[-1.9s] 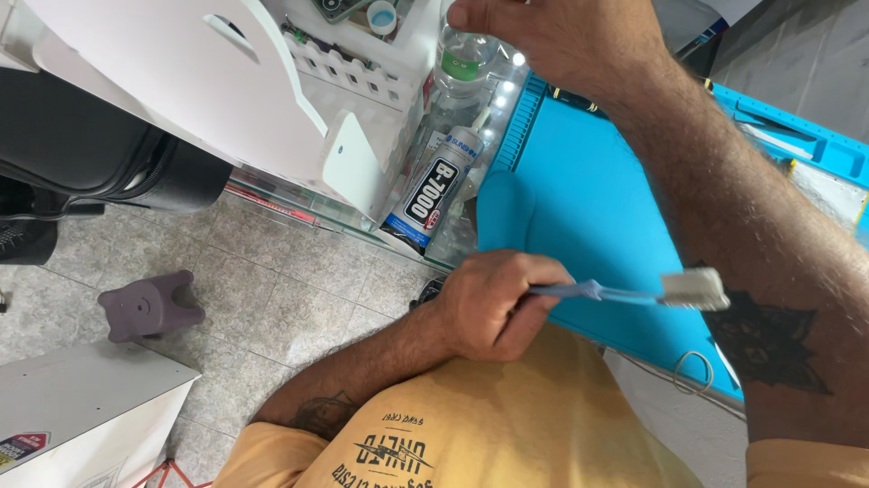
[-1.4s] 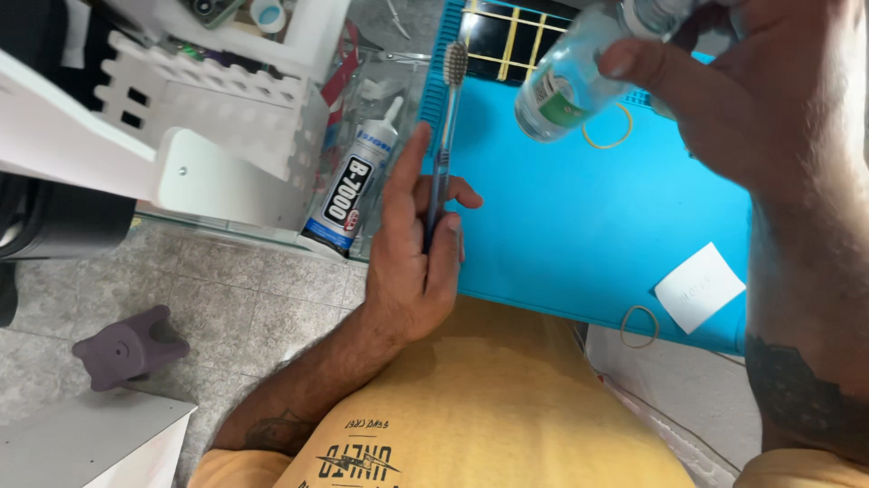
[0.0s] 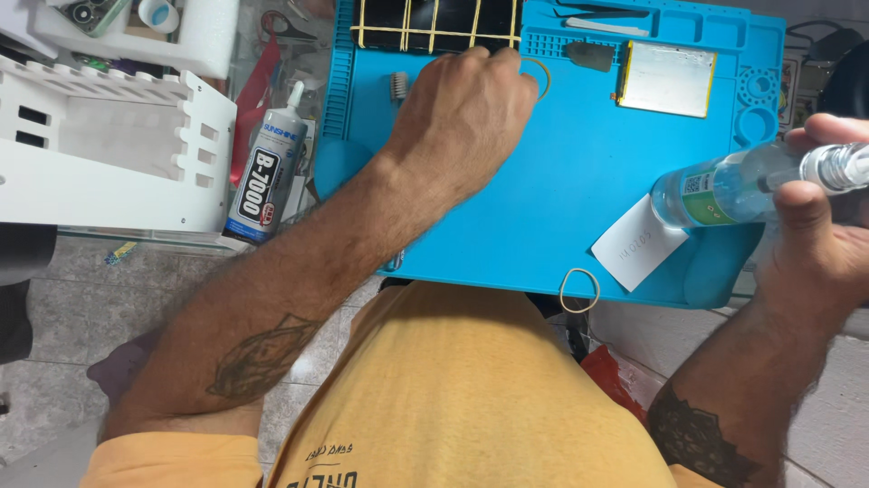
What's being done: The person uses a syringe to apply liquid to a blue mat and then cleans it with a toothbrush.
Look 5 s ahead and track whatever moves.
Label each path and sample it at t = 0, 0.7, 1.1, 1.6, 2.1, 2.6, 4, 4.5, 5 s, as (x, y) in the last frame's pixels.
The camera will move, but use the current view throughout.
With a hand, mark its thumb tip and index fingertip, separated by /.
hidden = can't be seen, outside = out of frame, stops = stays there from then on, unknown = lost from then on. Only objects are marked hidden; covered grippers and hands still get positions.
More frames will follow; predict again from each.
clear plastic bottle with green label: (740, 187) (755, 184) (750, 185) hidden hidden hidden hidden (747, 228) (759, 222)
yellow rubber band: (532, 79) (601, 292) (603, 290) (560, 241) hidden hidden (276, 72) hidden hidden
tan rubber band: (578, 290) (606, 295) (601, 281) (556, 264) hidden hidden (277, 76) hidden hidden
white paper note: (638, 243) (638, 243) (638, 243) (638, 243) (638, 243) (638, 243) (491, 106) (290, 46) (295, 46)
left hand: (497, 100)/(501, 117) (590, 281)/(572, 291) (570, 282)/(555, 295) (529, 233)/(540, 235) (278, 41)/(272, 40) (408, 109)/(387, 89) (447, 102)/(444, 102) (264, 40)/(244, 26) (285, 49)/(243, 6)
right hand: (782, 188)/(814, 124) (796, 202)/(766, 133) (796, 204)/(764, 132) unknown

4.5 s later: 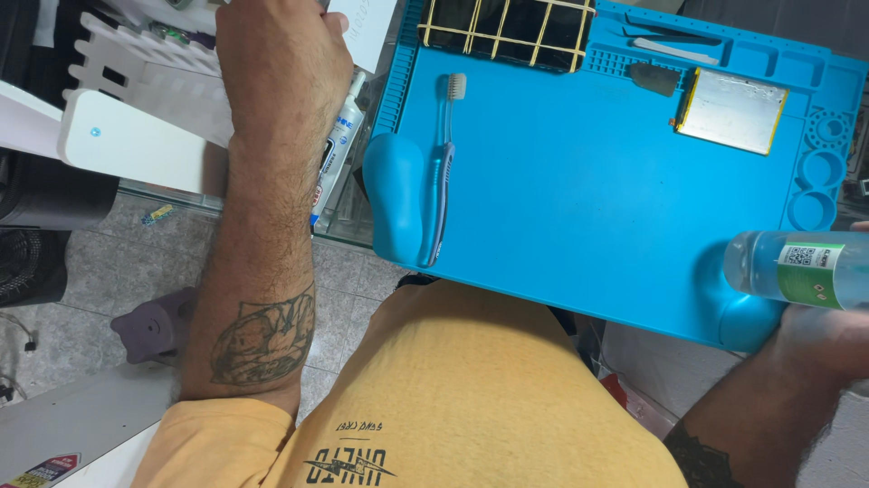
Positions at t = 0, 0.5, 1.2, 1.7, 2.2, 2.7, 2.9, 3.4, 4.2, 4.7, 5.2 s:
clear plastic bottle with green label: (804, 268) (823, 263) (822, 268) (837, 259) (799, 247) (799, 249) (793, 248) (789, 248) (797, 255) (711, 217) (750, 211)
syringe with green needle hub: hidden hidden hidden outside outside outside outside outside outside (783, 202) (797, 202)
left hand: (340, 18)/(325, 3) (358, 30)/outside (503, 186)/(494, 166) (509, 196)/(505, 179) (519, 194)/(510, 183) (521, 196)/(508, 187) (521, 200)/(508, 189) (519, 205)/(507, 202) (538, 227)/(533, 204) (708, 281)/(727, 163) (783, 272)/(785, 172)
right hand: outside/(863, 236) outside outside outside outside/(843, 207) (867, 273)/(830, 205) outside/(833, 207) outside/(819, 205) outside/(815, 205) (774, 240)/(728, 158) (821, 239)/outside

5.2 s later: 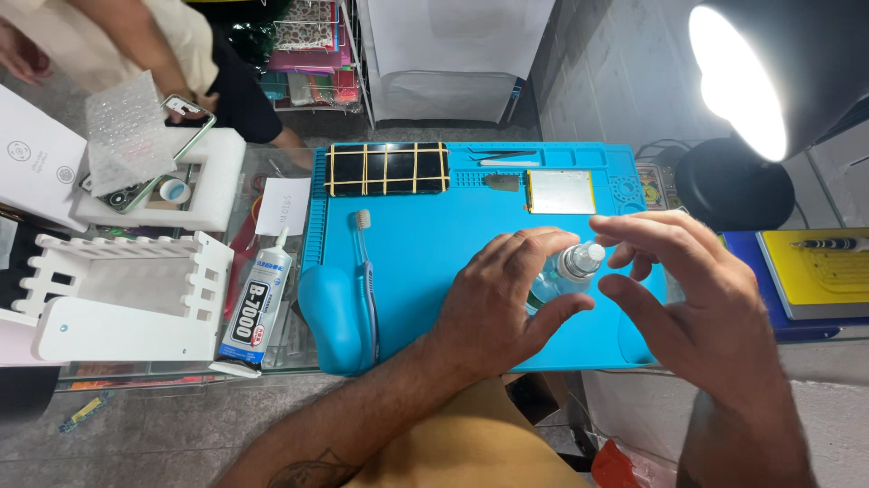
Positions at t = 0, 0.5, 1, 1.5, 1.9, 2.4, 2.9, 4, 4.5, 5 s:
clear plastic bottle with green label: (559, 271) (556, 277) (560, 278) (563, 284) (562, 283) (563, 281) (560, 279) (553, 280) (546, 270) (364, 191)
syringe with green needle hub: (581, 259) (582, 257) (581, 259) (589, 254) (590, 248) (594, 247) (586, 260) (620, 255) (750, 253) (641, 278)
left hand: (588, 305)/(572, 241) (584, 306)/(570, 241) (590, 283)/(595, 241) (583, 260)/(593, 245) (583, 258)/(595, 239) (584, 259)/(595, 237) (579, 290)/(569, 242) (579, 319)/(564, 246) (569, 312)/(547, 235) (402, 216)/(345, 162)
right hand: (603, 278)/(600, 228) (588, 255)/(595, 242) (596, 271)/(595, 254) (589, 254)/(586, 252) (594, 243)/(594, 237) (593, 245)/(596, 235) (596, 254)/(592, 245) (617, 273)/(626, 236) (793, 240)/(790, 244) (644, 290)/(660, 271)

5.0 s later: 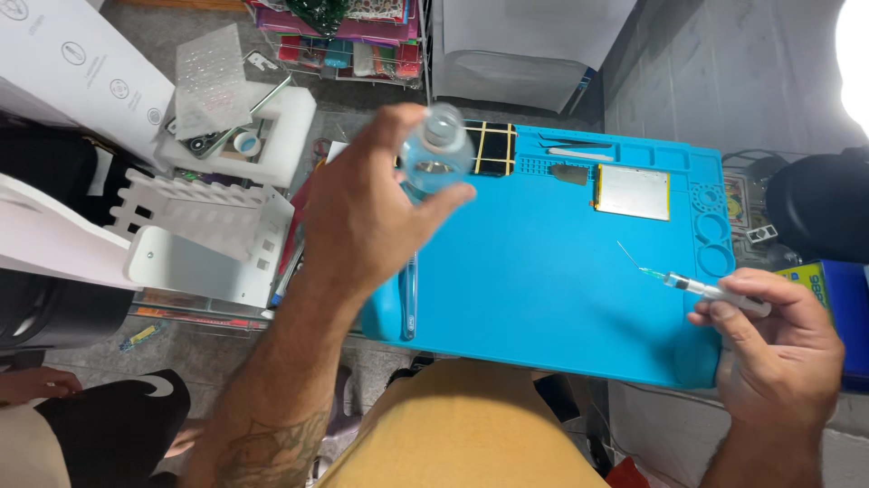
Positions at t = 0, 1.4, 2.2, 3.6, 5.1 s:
clear plastic bottle with green label: (436, 156) (317, 123) (327, 143) stops
syringe with green needle hub: (713, 291) (734, 305) (763, 260) (604, 198) (713, 282)
left hand: (470, 188)/(422, 124) (349, 131)/(294, 110) (458, 277)/(434, 229) (441, 271)/(423, 237) (407, 260)/(414, 234)
right hand: (715, 305)/(738, 287) (748, 307)/(764, 281) (787, 247)/(800, 232) (616, 179)/(625, 169) (731, 284)/(749, 250)

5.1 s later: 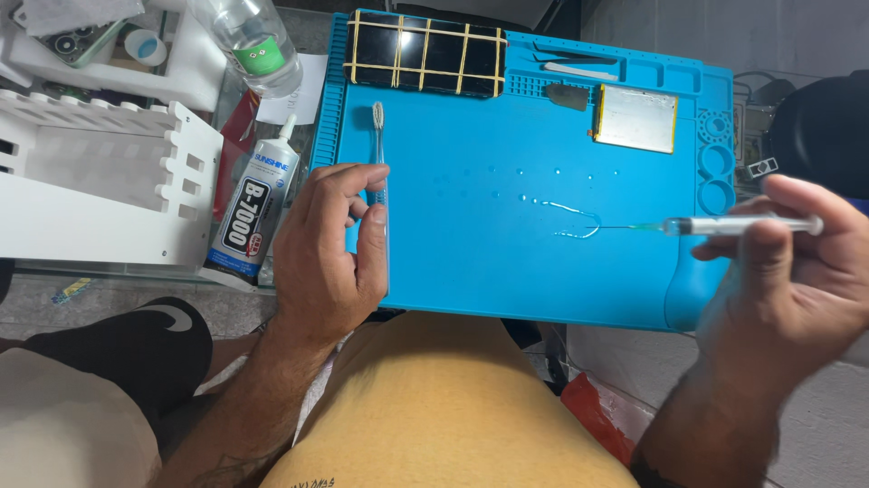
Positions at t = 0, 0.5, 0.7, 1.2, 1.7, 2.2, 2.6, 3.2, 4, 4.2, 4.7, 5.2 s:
blue toothbrush: (380, 197) (380, 197) (380, 197) (380, 197) (380, 197) (383, 185) (367, 198) (333, 204) (323, 228) (327, 223) (312, 229) (317, 230)
syringe with green needle hub: (736, 226) (588, 228) (678, 260) (807, 264) (756, 158) (613, 105) (531, 109) (494, 192) (666, 288) (733, 299) (826, 258) (794, 169)
left hand: (376, 206)/(382, 172) (377, 207)/(380, 170) (379, 208)/(380, 173) (381, 208)/(382, 176) (381, 207)/(382, 173) (380, 233)/(404, 229) (372, 249)/(387, 241) (364, 246)/(377, 251) (407, 251)/(411, 272) (417, 247)/(416, 265) (412, 254)/(422, 258) (409, 251)/(420, 260)
right hand: (766, 231)/(777, 187) (598, 224)/(617, 178) (694, 256)/(706, 214) (865, 274)/outside (790, 144)/(804, 117) (639, 75)/(648, 59) (542, 81)/(556, 60) (499, 173)/(508, 144) (682, 281)/(693, 248) (753, 296)/(770, 265) (866, 253)/outside (839, 155)/(850, 130)

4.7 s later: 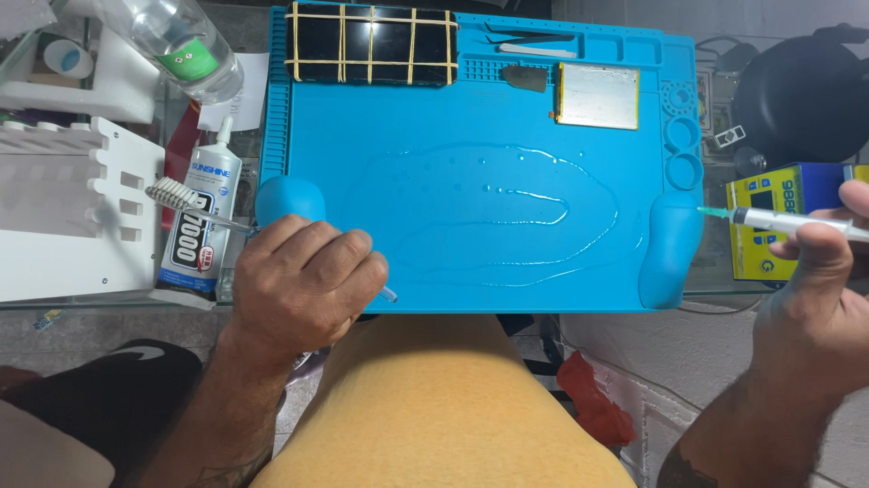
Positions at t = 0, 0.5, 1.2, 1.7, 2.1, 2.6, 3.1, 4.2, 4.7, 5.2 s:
syringe with green needle hub: (794, 224) (756, 134) (513, 57) (560, 74) (603, 96) (701, 186) (713, 162) (789, 124) (722, 100) (714, 87)
left hand: (371, 254)/(384, 257) (368, 251)/(382, 259) (378, 247)/(376, 265) (358, 245)/(368, 269) (350, 250)/(363, 273) (377, 268)/(383, 268) (367, 254)/(384, 268) (369, 253)/(385, 267) (371, 263)/(386, 267) (364, 253)/(385, 267)
right hand: (832, 215)/(842, 193) (799, 116)/(809, 90) (507, 37)/outside (570, 47)/(581, 22) (593, 85)/(625, 80) (698, 194)/(723, 218) (706, 167)/(727, 169) (783, 129)/(798, 120) (726, 121)/(766, 127) (729, 111)/(740, 136)

